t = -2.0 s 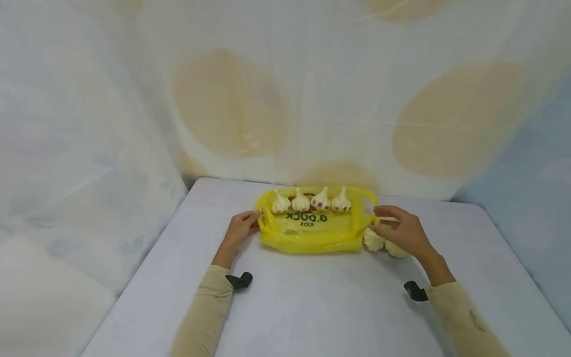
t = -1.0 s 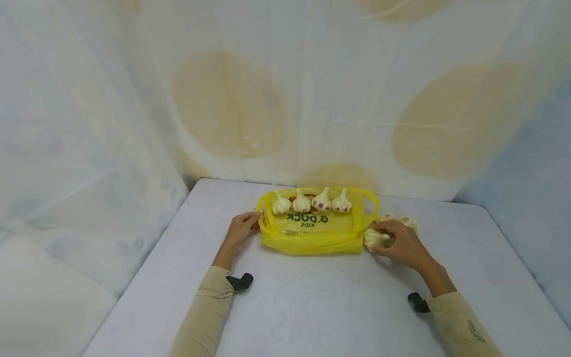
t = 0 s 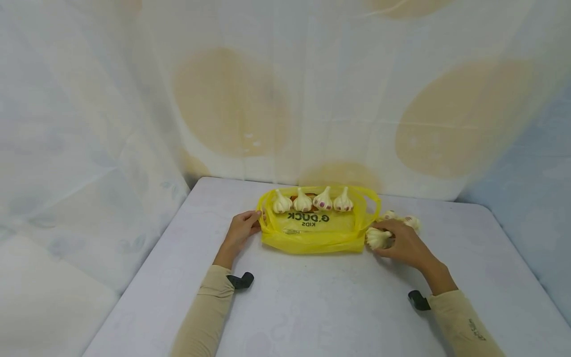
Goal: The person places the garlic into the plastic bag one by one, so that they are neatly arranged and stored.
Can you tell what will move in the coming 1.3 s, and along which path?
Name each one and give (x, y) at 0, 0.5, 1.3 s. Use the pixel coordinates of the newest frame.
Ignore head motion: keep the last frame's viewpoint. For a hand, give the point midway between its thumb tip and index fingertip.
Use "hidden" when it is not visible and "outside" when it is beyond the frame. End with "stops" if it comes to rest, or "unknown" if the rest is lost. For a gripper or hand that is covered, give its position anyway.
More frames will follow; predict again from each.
white garlic bulb: (377, 238) (380, 231) (354, 207)
right hand: (374, 238) (378, 231) (352, 208)

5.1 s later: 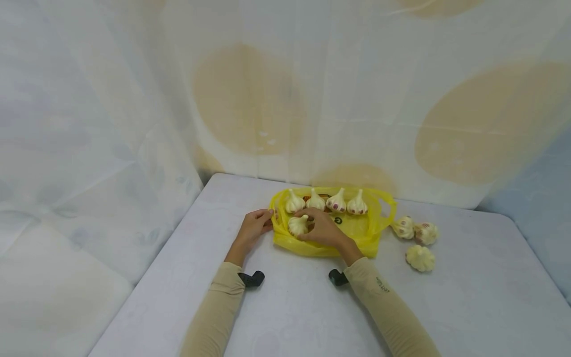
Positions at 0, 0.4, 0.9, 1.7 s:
right hand: (296, 228) (297, 226) (297, 225) (310, 216)

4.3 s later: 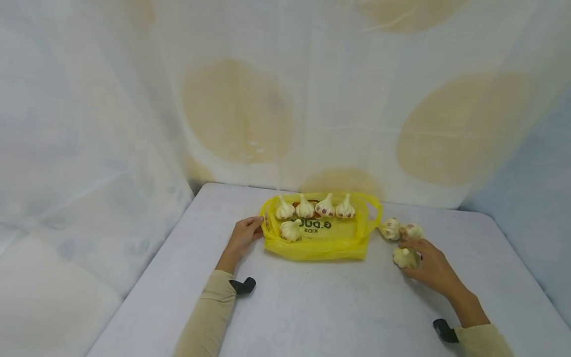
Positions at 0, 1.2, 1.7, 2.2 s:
white garlic bulb: (405, 258) (403, 247) (389, 228) (359, 214)
right hand: (402, 257) (404, 247) (387, 230) (357, 216)

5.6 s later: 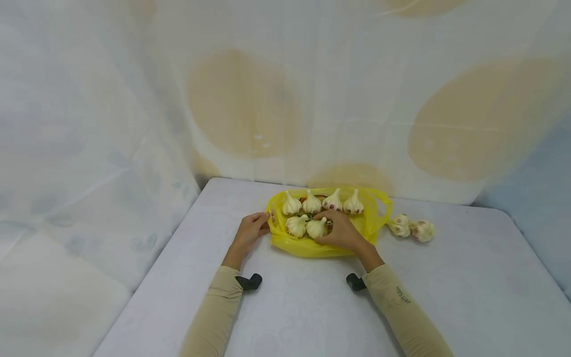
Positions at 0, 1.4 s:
right hand: (315, 230) (320, 217)

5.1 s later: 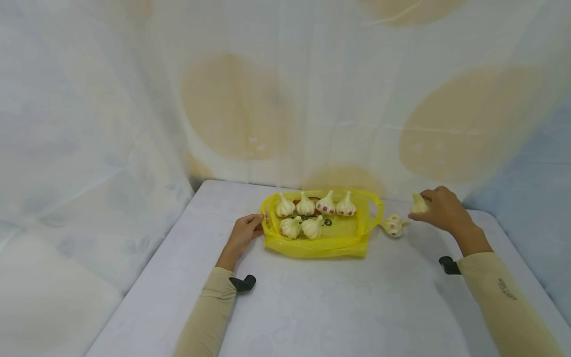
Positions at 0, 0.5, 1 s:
purple-tinged garlic bulb: (420, 205) (406, 196) (373, 198)
right hand: (415, 207) (401, 198) (368, 200)

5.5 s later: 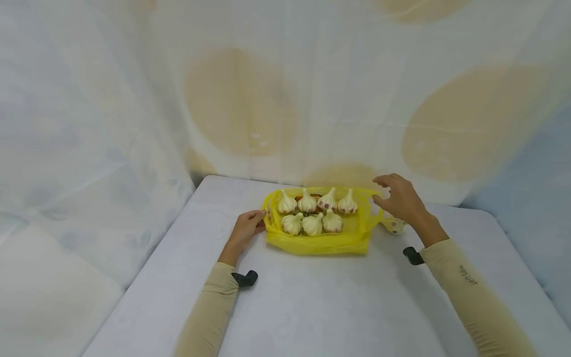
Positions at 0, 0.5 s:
right hand: (374, 190) (393, 201)

